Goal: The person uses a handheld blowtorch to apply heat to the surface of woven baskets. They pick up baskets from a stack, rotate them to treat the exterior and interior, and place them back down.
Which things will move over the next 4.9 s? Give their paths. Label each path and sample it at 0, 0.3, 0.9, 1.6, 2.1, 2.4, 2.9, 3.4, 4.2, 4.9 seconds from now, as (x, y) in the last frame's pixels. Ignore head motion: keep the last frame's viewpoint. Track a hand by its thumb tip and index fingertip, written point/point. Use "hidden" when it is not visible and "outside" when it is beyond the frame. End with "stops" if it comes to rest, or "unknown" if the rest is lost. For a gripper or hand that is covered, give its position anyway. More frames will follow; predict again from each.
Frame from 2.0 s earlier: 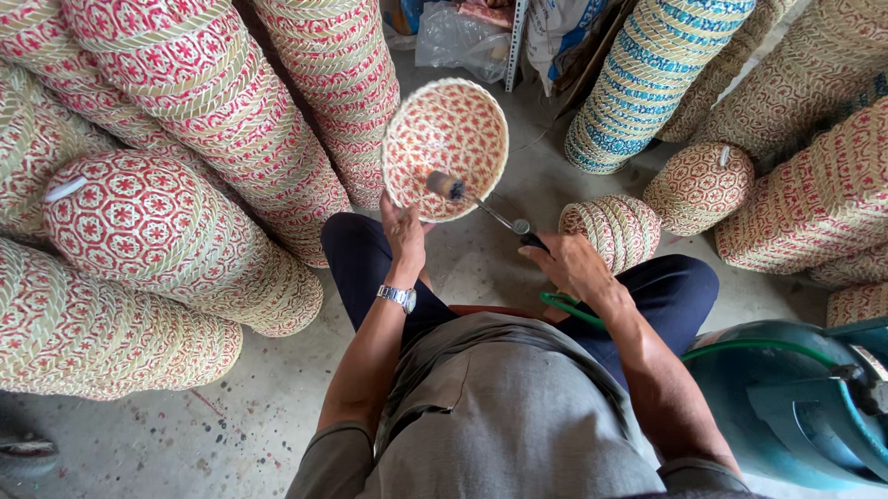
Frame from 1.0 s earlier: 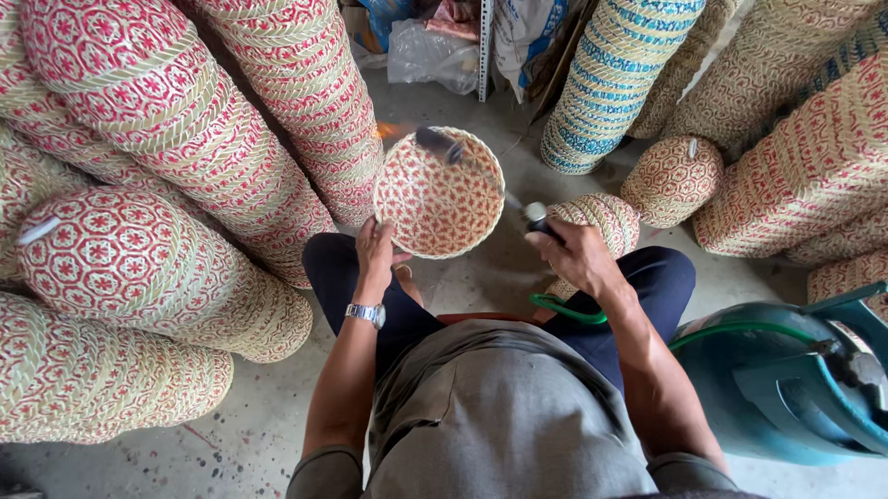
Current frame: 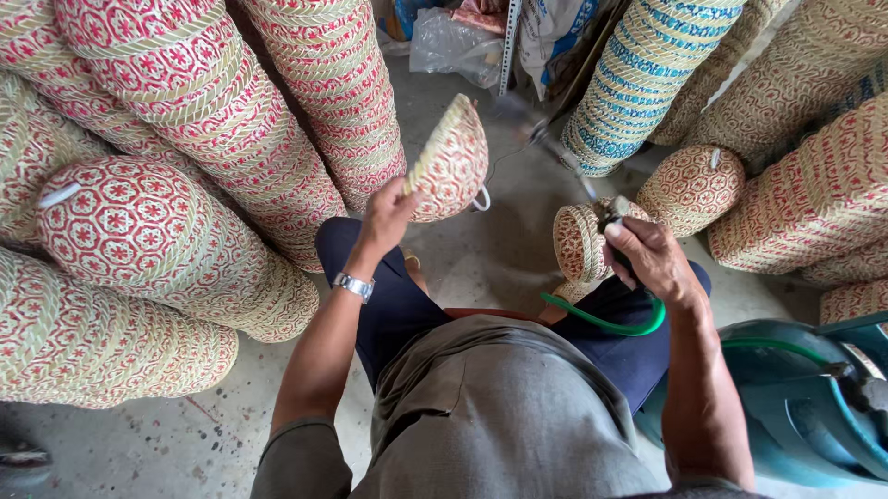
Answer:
handheld gas blowtorch: (580, 183) (568, 218) (539, 177) (551, 190) (647, 145) (647, 146) (649, 153) (637, 144) (647, 159) (651, 155)
red-patterned woven basket: (450, 162) (417, 144) (393, 151) (374, 116) (129, 182) (140, 183) (160, 204) (162, 198) (111, 232) (111, 232)
left hand: (424, 194)/(422, 198) (375, 174)/(383, 167) (310, 178)/(324, 178) (312, 168)/(321, 158) (86, 247)/(103, 225) (100, 237)/(113, 256) (126, 173)/(3, 158) (167, 182)/(44, 176) (414, 194)/(379, 157) (560, 245)/(550, 244)
right hand: (607, 225)/(607, 256) (604, 261)/(612, 289) (587, 220)/(594, 246) (587, 241)/(589, 263) (665, 215)/(657, 247) (666, 215)/(662, 241) (670, 218)/(665, 245) (657, 210)/(653, 243) (643, 220)/(641, 242) (645, 207)/(639, 206)

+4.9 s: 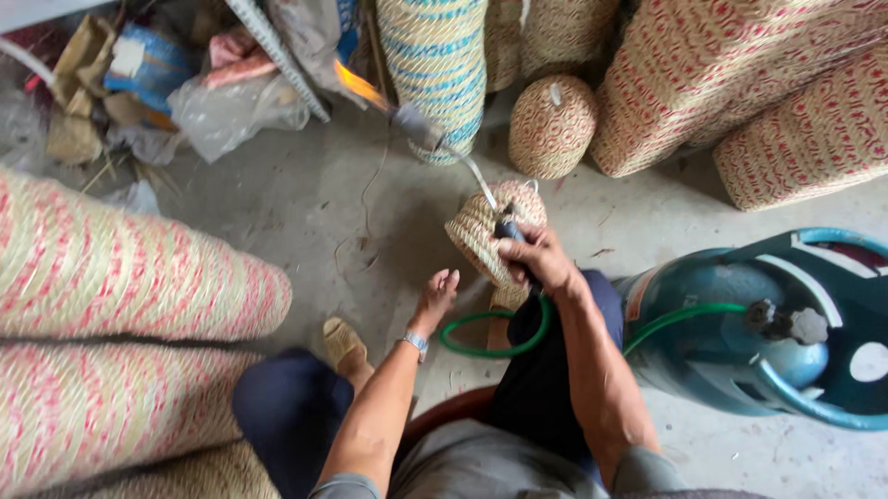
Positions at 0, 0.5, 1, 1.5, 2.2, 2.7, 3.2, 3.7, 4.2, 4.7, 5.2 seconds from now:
handheld gas blowtorch: (479, 183) (450, 195) (442, 198) (395, 257) (404, 269) (368, 290) (410, 291) (382, 294) (434, 307) (390, 385) (380, 432)
red-patterned woven basket: (475, 247) (483, 241) (421, 293) (318, 348) (317, 425) (313, 433) (284, 438) (313, 438) (203, 424) (155, 446) (130, 399)
left hand: (458, 275)/(451, 271) (496, 251)/(491, 241) (440, 278)/(444, 281) (351, 317)/(353, 313) (341, 383)/(345, 379) (341, 402)/(341, 382) (318, 404)/(339, 405) (341, 396)/(354, 411) (149, 423)/(185, 416) (20, 484)/(69, 495) (36, 480)/(50, 427)
right hand: (503, 246)/(498, 243) (482, 256)/(483, 259) (473, 257)/(476, 257) (413, 309)/(434, 308) (400, 342)/(439, 325) (377, 374)/(422, 341) (405, 371)/(447, 353) (389, 369)/(431, 345) (462, 360)/(476, 370) (455, 430)/(482, 416) (456, 480)/(473, 446)

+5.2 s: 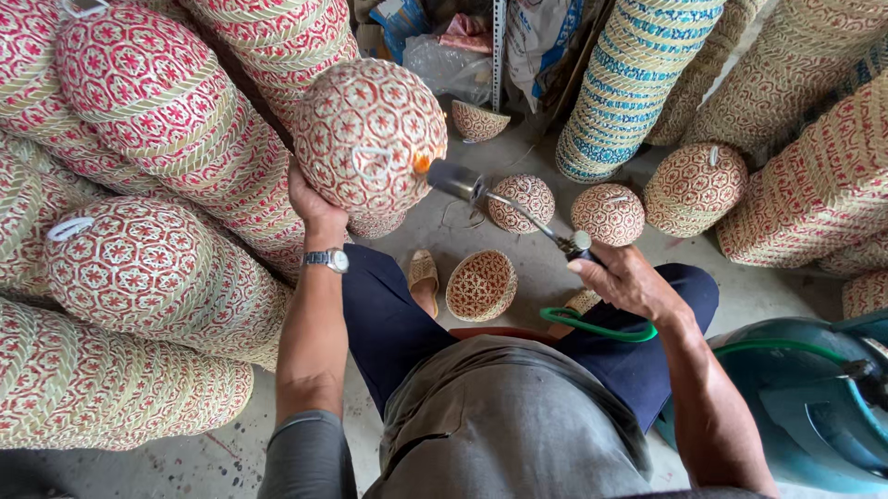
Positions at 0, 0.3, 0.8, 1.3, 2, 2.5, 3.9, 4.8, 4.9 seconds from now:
handheld gas blowtorch: (530, 219) (530, 225) (543, 180) (555, 178) (549, 191) (524, 199) (564, 171) (516, 159) (530, 149)
red-patterned woven basket: (370, 136) (372, 134) (388, 156) (394, 160) (401, 173) (389, 173) (401, 155) (447, 152) (451, 163)
left hand: (289, 158)/(310, 134) (296, 157)/(318, 130) (318, 133)/(322, 166) (331, 146)/(341, 171) (334, 168)/(346, 165) (337, 174)/(351, 173) (337, 159)/(344, 158) (462, 225)/(467, 217) (477, 233)/(479, 223)
right hand: (575, 266)/(587, 265) (569, 271)/(593, 272) (580, 231)/(600, 251) (586, 225)/(603, 246) (585, 240)/(603, 259) (559, 244)/(576, 250) (598, 225)/(611, 251) (541, 209)/(564, 213) (542, 207)/(561, 213)

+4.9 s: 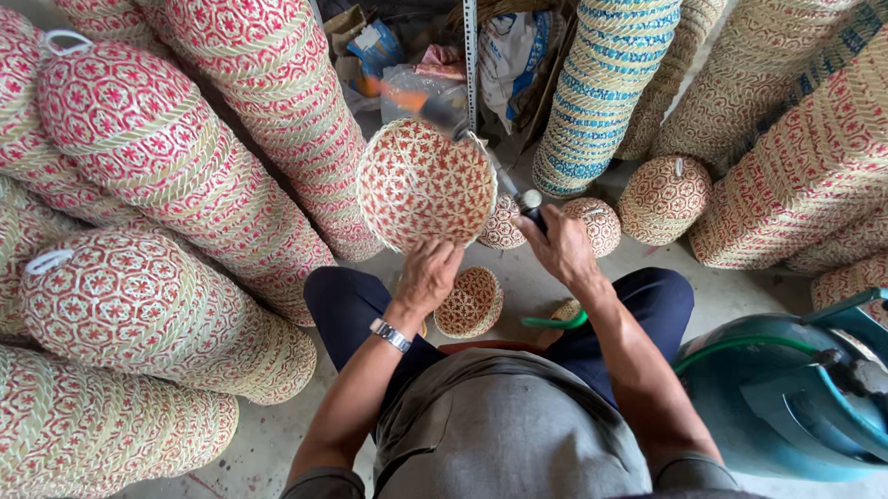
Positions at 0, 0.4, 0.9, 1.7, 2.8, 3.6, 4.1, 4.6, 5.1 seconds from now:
handheld gas blowtorch: (499, 169) (541, 148) (529, 172) (464, 225) (501, 230) (527, 229) (511, 234) (503, 180) (508, 145)
red-patterned woven basket: (426, 187) (478, 234) (465, 238) (376, 172) (373, 179) (380, 175) (368, 175) (424, 220) (456, 231)
left hand: (455, 253)/(457, 243) (505, 264)/(486, 229) (410, 248)/(411, 258) (382, 241)/(363, 225) (357, 237)/(348, 225) (334, 213)/(337, 205) (336, 220)/(336, 212) (364, 204)/(359, 202) (404, 183)/(359, 146)
right hand: (515, 223)/(534, 228) (535, 218)/(551, 218) (547, 228)/(559, 236) (501, 268)/(516, 265) (537, 281)/(544, 279) (559, 270)/(571, 292) (547, 280)/(558, 297) (523, 232)/(545, 242) (515, 202)/(529, 214)

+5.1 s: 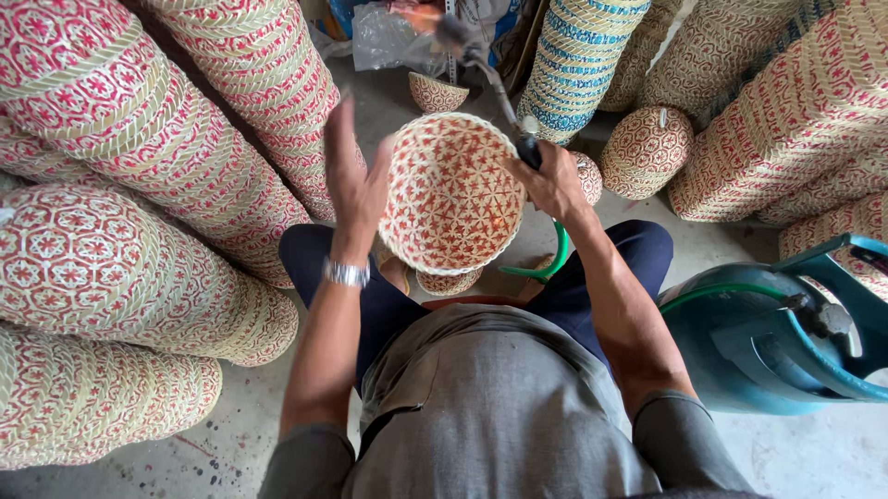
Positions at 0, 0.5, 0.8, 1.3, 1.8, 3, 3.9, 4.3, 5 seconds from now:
handheld gas blowtorch: (504, 100) (530, 120) (492, 173) (513, 196) (470, 162) (523, 173) (559, 121) (552, 130) (588, 165)
red-patterned woven basket: (448, 193) (410, 142) (392, 118) (361, 125) (421, 164) (335, 116) (13, 215) (46, 242) (72, 222)
left hand: (393, 138)/(343, 96) (406, 203)/(397, 188) (375, 179)/(348, 164) (329, 177)/(310, 170) (358, 175)/(362, 188) (276, 167)/(283, 145) outside outside (23, 166)/outside
right hand: (510, 161)/(524, 175) (534, 176)/(540, 194) (524, 223)/(531, 217) (545, 238)/(552, 254) (503, 206)/(515, 207) (561, 203)/(573, 232) (581, 183)/(576, 215) (575, 192)/(571, 223) (576, 188)/(576, 210)

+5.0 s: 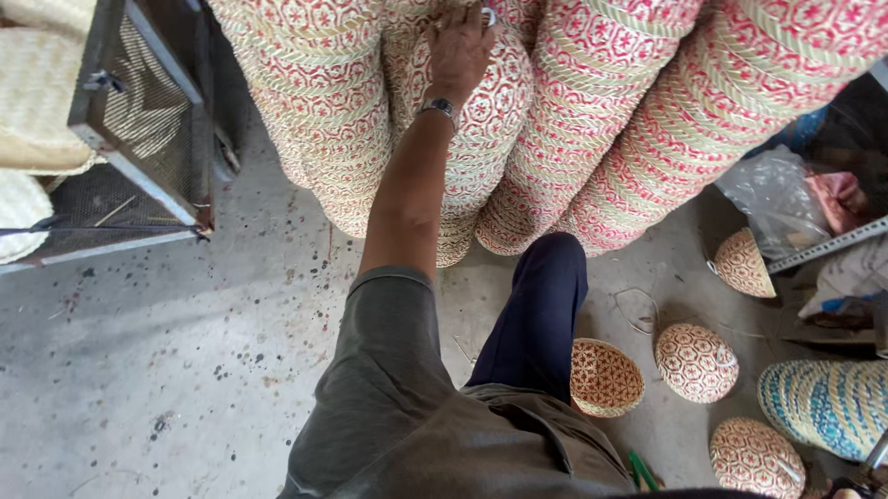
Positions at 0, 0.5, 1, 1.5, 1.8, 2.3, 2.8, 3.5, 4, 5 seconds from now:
handheld gas blowtorch: (874, 457) (861, 451) (869, 378) (805, 360) (781, 351) (797, 396) (873, 436) (841, 408) (845, 412) (811, 405)
red-patterned woven basket: (469, 76) (414, 79) stops
red-patterned woven basket: (604, 377) (604, 377) (604, 377) (606, 337) (596, 344) (637, 337) (810, 165) (735, 181) (740, 184) (721, 196)
left hand: (495, 24)/outside (509, 37)/outside (634, 289)/(647, 266) (609, 385)/(613, 341) (601, 385)/(594, 375) (634, 331)/(627, 331) (715, 143)/(709, 155) (645, 112)/(679, 112) (658, 107)/(682, 116) (652, 137)/(662, 147)
right hand: (830, 455)/(800, 468) (820, 436)/(791, 457) (813, 426)/(798, 435) (771, 407)/(758, 399) (760, 397)/(744, 390) (772, 436)/(760, 426) (818, 488)/(793, 483) (818, 482)/outside (819, 487)/outside (810, 470)/outside

